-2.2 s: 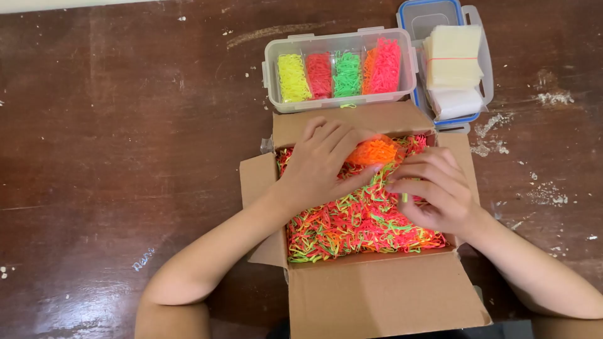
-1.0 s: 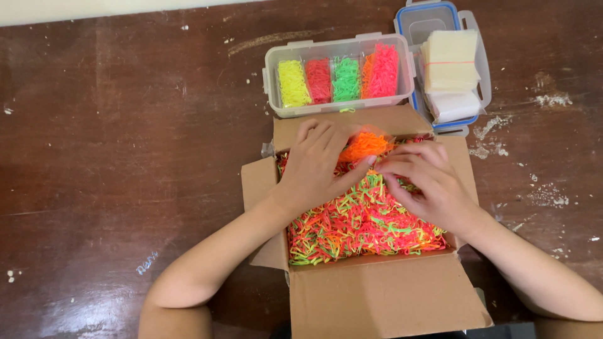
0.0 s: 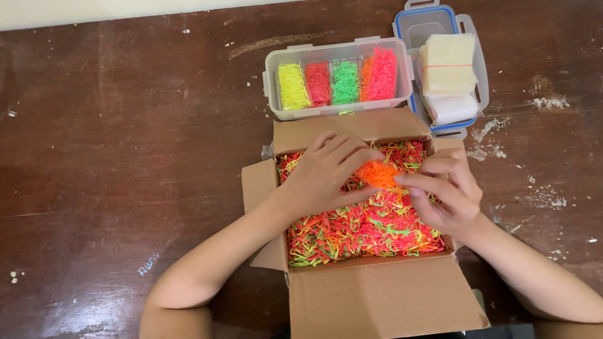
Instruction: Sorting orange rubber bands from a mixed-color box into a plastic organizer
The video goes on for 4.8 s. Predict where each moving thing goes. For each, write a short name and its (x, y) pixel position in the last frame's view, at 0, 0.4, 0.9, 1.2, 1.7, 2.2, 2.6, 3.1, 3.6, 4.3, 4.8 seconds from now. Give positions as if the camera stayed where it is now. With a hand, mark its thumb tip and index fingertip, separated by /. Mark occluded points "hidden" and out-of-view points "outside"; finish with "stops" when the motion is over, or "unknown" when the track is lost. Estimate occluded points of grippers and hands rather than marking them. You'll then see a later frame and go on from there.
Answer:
clear bag of orange rubber bands: (377, 174) (374, 172) (375, 168) (377, 171) (377, 165) (364, 150) stops
left hand: (380, 188)/(377, 157) (381, 189)/(379, 156) (379, 186)/(379, 150) (378, 184)/(381, 153) (379, 184)/(378, 149) (370, 166)/(360, 135) stops
right hand: (412, 185)/(400, 178) (402, 202)/(387, 177) (404, 202)/(390, 171) (394, 204)/(381, 167) (400, 211)/(383, 178) (368, 210)/(365, 198) (373, 202)/(372, 193) (383, 203)/(376, 197) (385, 192)/(381, 186) (393, 182)/(385, 178) (400, 181)/(388, 179)

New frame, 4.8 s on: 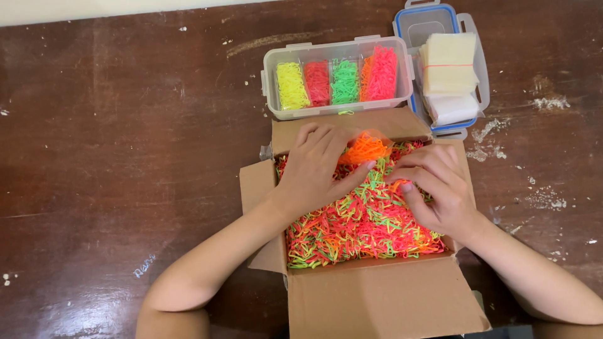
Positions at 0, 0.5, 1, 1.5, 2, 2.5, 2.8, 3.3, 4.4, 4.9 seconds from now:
clear bag of orange rubber bands: (365, 150) (365, 150) (364, 149) (365, 149) (379, 177) (373, 162) (370, 155) stops
left hand: (369, 164)/(361, 135) (369, 164)/(360, 137) (368, 164)/(362, 134) (368, 165)/(361, 135) (378, 190)/(379, 158) (375, 178)/(374, 147) (373, 169)/(368, 140) (375, 171)/(367, 140) (374, 167)/(363, 139) (374, 166)/(363, 138)
right hand: (400, 181)/(388, 180) (407, 170)/(393, 169) (385, 190)/(391, 179) (388, 181)/(389, 178) (403, 196)/(405, 190) (418, 222)/(404, 203) (359, 249)/(352, 207) (377, 215)/(372, 208) (377, 218)/(364, 202) (396, 180)/(375, 177)

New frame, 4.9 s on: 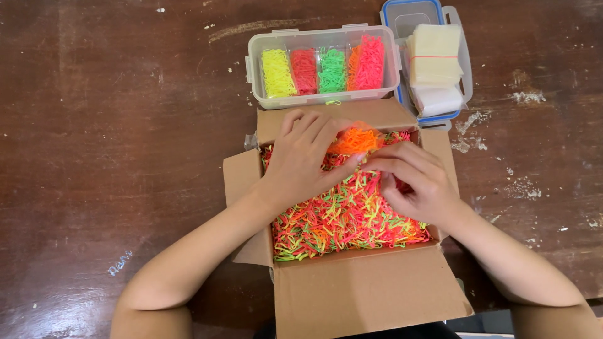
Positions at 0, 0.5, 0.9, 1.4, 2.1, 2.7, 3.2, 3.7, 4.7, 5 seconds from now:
clear bag of orange rubber bands: (356, 140) (354, 141) (356, 140) (356, 140) (356, 141) (355, 141) (354, 141) (356, 141) (360, 148) (362, 152)
left hand: (360, 156)/(350, 128) (360, 157)/(349, 129) (360, 157)/(350, 128) (359, 155)/(349, 128) (360, 155)/(349, 127) (359, 156)/(350, 127) (359, 156)/(350, 129) (359, 156)/(350, 127) (361, 164)/(358, 136) (361, 167)/(362, 138)
right hand: (383, 171)/(362, 167) (358, 199)/(353, 181) (388, 174)/(372, 173) (387, 178)/(375, 170) (400, 164)/(383, 161) (383, 170)/(378, 150) (391, 158)/(378, 138) (395, 159)/(379, 145) (394, 167)/(402, 164) (399, 164)/(390, 170)

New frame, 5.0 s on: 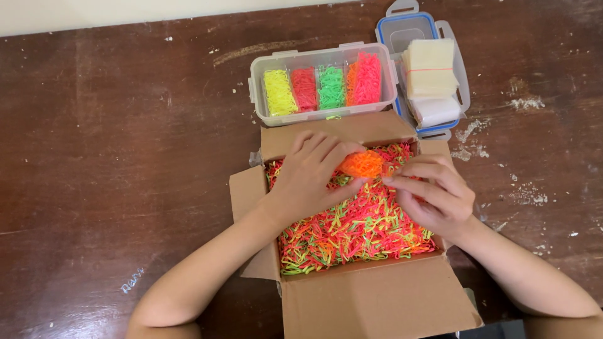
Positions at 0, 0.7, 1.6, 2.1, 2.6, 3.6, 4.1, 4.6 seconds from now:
clear bag of orange rubber bands: (362, 165) (371, 182) (354, 154) stops
left hand: (362, 179)/(361, 151) (368, 193)/(373, 161) (361, 170)/(353, 139) stops
right hand: (399, 175)/(390, 181) (403, 204)/(390, 190) (383, 195)/(367, 196) (368, 195)/(368, 188) (373, 184)/(369, 186) (382, 180)/(374, 181) (386, 177)/(379, 179) (392, 176)/(380, 179)

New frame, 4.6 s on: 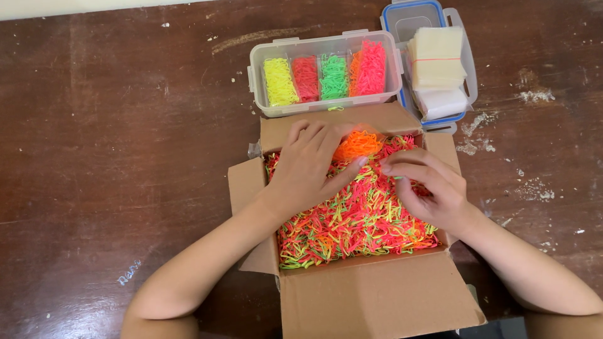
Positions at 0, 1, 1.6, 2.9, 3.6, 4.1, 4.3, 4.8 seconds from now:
clear bag of orange rubber bands: (358, 146) (358, 146) (358, 146) (358, 147) (359, 147) (372, 169) (374, 174) (374, 175)
left hand: (363, 161)/(356, 130) (363, 163)/(356, 131) (364, 162)/(356, 130) (364, 163)/(356, 132) (365, 162)/(357, 131) (369, 180)/(372, 151) (372, 179)/(372, 161) (373, 185)/(376, 157)
right hand: (395, 169)/(383, 172) (379, 183)/(386, 176) (384, 175)/(376, 178) (394, 172)/(388, 175) (386, 179)/(394, 173) (408, 186)/(419, 196) (411, 197)/(425, 203) (398, 198)/(392, 192)

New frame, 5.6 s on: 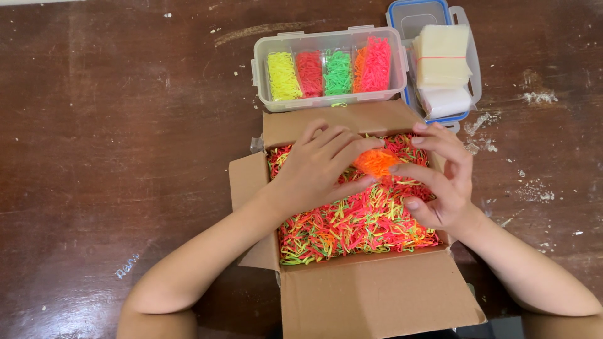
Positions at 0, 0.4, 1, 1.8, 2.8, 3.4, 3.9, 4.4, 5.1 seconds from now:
clear bag of orange rubber bands: (376, 163) (371, 151) (362, 144) (361, 143) (361, 142) (361, 143) (361, 143) (361, 142) (375, 166)
small orange rubber band: hidden hidden hidden hidden hidden hidden hidden (401, 200) (422, 193)
left hand: (377, 176)/(379, 143) (373, 167)/(371, 134) (368, 161)/(361, 128) (369, 159)/(361, 126) (367, 158)/(360, 125) (367, 159)/(361, 125) (367, 158)/(362, 124) (368, 157)/(360, 124) (375, 178)/(376, 148)
right hand: (408, 202)/(395, 169) (455, 185)/(419, 153) (409, 165)/(387, 168) (404, 199)/(381, 199) (380, 203)/(373, 204) (384, 201)/(378, 201) (407, 195)/(401, 199) (388, 205)/(406, 202) (432, 191)/(416, 189)

